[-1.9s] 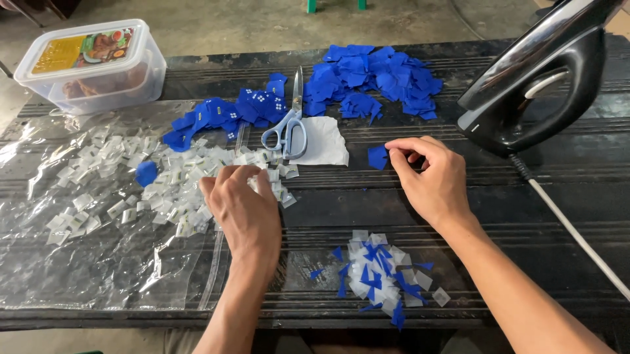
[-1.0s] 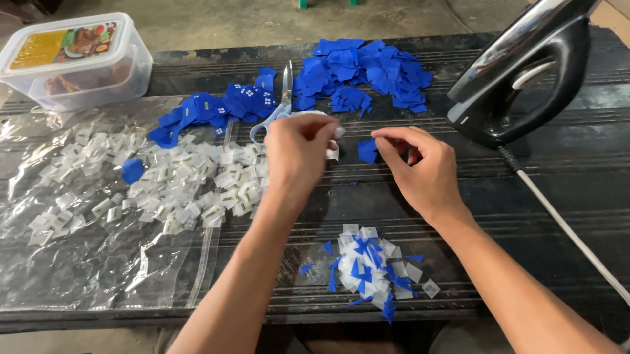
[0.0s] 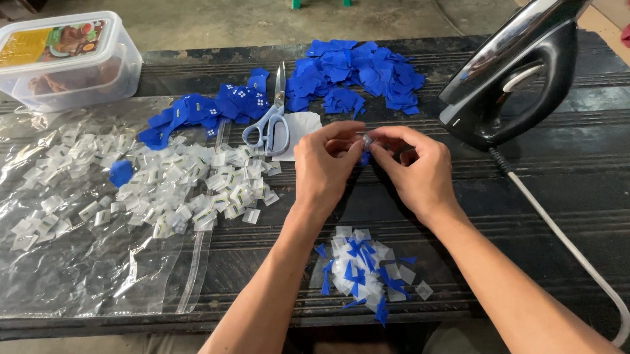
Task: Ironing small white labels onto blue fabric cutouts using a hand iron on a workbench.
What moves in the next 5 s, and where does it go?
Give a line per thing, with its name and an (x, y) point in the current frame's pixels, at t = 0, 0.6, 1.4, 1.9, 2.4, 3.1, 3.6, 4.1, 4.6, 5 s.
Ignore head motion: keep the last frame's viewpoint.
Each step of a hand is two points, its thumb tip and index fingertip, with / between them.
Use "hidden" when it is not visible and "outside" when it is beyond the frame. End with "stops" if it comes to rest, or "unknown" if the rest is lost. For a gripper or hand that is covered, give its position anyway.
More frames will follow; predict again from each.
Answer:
left hand: (360, 146)/(364, 124) (358, 145)/(356, 123) (356, 161)/(359, 156) (360, 166)/(360, 168) (359, 166)/(361, 166) (359, 166)/(360, 166) (359, 167)/(361, 166) (359, 166)/(360, 165) (330, 153)/(322, 134) (315, 147)/(312, 129)
right hand: (369, 146)/(369, 133) (360, 151)/(362, 133) (367, 154)/(370, 138) (365, 155)/(367, 138) (365, 154)/(366, 138) (371, 142)/(368, 128) (367, 148)/(363, 135) (367, 150)/(362, 135) (381, 138)/(378, 126) (378, 139)/(374, 126)

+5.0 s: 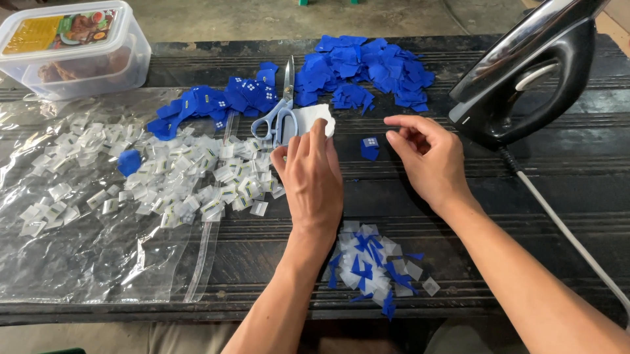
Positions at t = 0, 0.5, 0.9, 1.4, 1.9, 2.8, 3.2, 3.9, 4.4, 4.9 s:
black and chrome hand iron: (529, 75) (529, 75) (529, 75) (529, 75) (529, 75) (533, 59) (523, 58) (478, 141) stops
white pressing paper: (312, 122) (350, 122) (375, 140) (369, 146) (372, 147) (377, 146) stops
left hand: (325, 141)/(323, 122) (368, 147)/(368, 115) (367, 148)/(360, 129) (372, 162)/(354, 142) (372, 164)/(353, 140) stops
right hand: (388, 135)/(385, 121) (380, 128)/(363, 124) (392, 126)/(390, 131) (390, 142)/(393, 140) (387, 151)/(391, 141) (547, 80)/(553, 101) (566, 57)/(567, 74) (432, 104)/(470, 105) (428, 112)/(469, 111) (428, 110)/(472, 113)

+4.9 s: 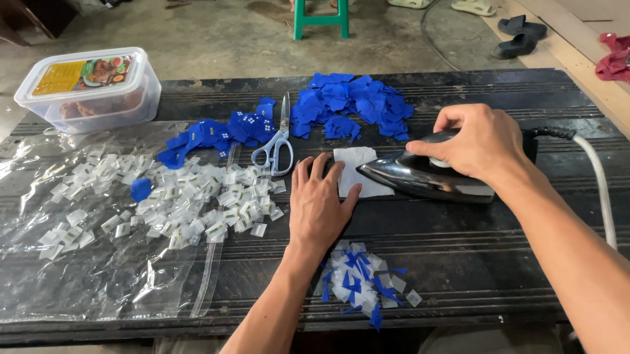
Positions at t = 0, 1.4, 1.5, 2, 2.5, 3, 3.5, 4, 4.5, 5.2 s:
black and chrome hand iron: (448, 170) (456, 97) (462, 97) (471, 105) (469, 112) stops
white pressing paper: (360, 173) (360, 173) (360, 173) (360, 173) (360, 166) (350, 157) (343, 157) (344, 157) (333, 149) (315, 158)
left hand: (358, 186)/(341, 164) (357, 185)/(340, 166) (357, 186)/(339, 167) (358, 181)/(342, 150) (366, 192)/(360, 185) (346, 169)/(345, 170) (321, 169)/(322, 167) (320, 165)/(321, 165) (308, 159)/(311, 160) (322, 183)/(325, 173)
right hand: (405, 141)/(442, 143) (501, 73)/(494, 110) (511, 79)/(497, 108) (522, 104)/(512, 128) (405, 173)/(410, 169) (375, 175)/(363, 169) (370, 185)/(360, 180) stops

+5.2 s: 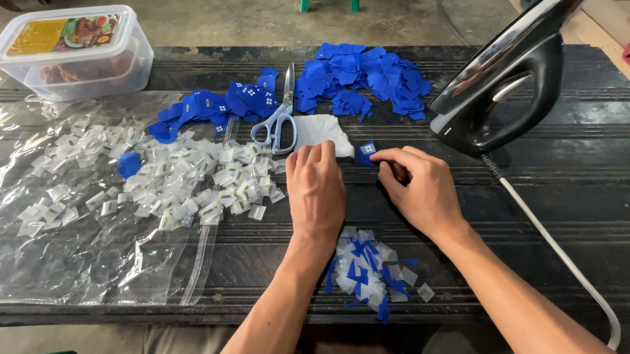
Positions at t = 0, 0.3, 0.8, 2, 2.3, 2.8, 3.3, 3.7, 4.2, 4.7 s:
blue fabric cutout: (367, 154) (367, 155) (371, 155) (375, 152) (376, 153) (377, 149) (379, 147) (379, 152) (379, 155) (381, 158)
small translucent white label: (367, 148) (367, 148) (372, 150) (375, 150) (378, 150) (378, 146) (380, 145) (381, 146) (382, 148) (388, 149)
left hand: (328, 164)/(332, 153) (322, 163)/(319, 151) (367, 166)/(365, 162) (368, 159)/(358, 123) stops
right hand: (383, 166)/(373, 160) (383, 166)/(373, 160) (379, 161)/(379, 138) (379, 163)/(382, 144) (379, 156)/(387, 148) (379, 154)/(382, 151) (380, 150)/(384, 149) (381, 151)/(384, 149) (384, 150)/(386, 150) (397, 149)/(395, 148)

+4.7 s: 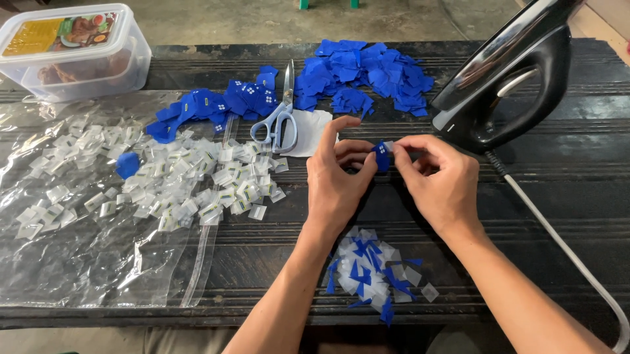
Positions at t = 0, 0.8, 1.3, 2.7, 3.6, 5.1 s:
small translucent white label: (389, 147) (392, 271) hidden hidden hidden hidden
left hand: (371, 158)/(359, 122) (369, 154)/(354, 125) (367, 154)/(351, 127) (307, 111)/(309, 92) (344, 145)/(349, 132) (358, 160)/(367, 166)
right hand: (398, 146)/(396, 145) (392, 266)/(386, 259) (391, 202)/(386, 197) (377, 154)/(368, 142) (355, 104)/(359, 101) (375, 156)/(375, 149)

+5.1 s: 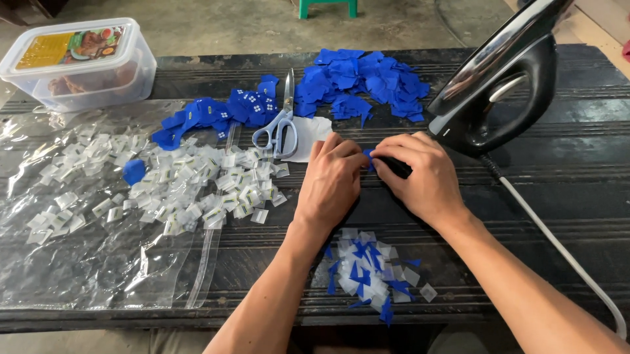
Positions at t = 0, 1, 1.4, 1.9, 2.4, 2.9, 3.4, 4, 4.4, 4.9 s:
small translucent white label: hidden hidden hidden hidden hidden hidden hidden (200, 186) (215, 166) (348, 160)
left hand: (358, 165)/(366, 170) (358, 163)/(364, 170) (356, 163)/(364, 169) (352, 163)/(363, 169) (243, 185)/(241, 175) (207, 212)/(192, 196) (212, 203)/(203, 202) (223, 187)/(215, 196) (230, 165)/(234, 171) (348, 165)/(347, 153)
right hand: (374, 161)/(374, 154) (373, 162)/(372, 154) (368, 162)/(371, 153) (373, 158)/(371, 153) (379, 152)/(374, 147) (381, 149)/(376, 144) (380, 151)/(375, 145) (380, 152)/(376, 148) (381, 153)/(376, 152) (377, 157)/(376, 156)

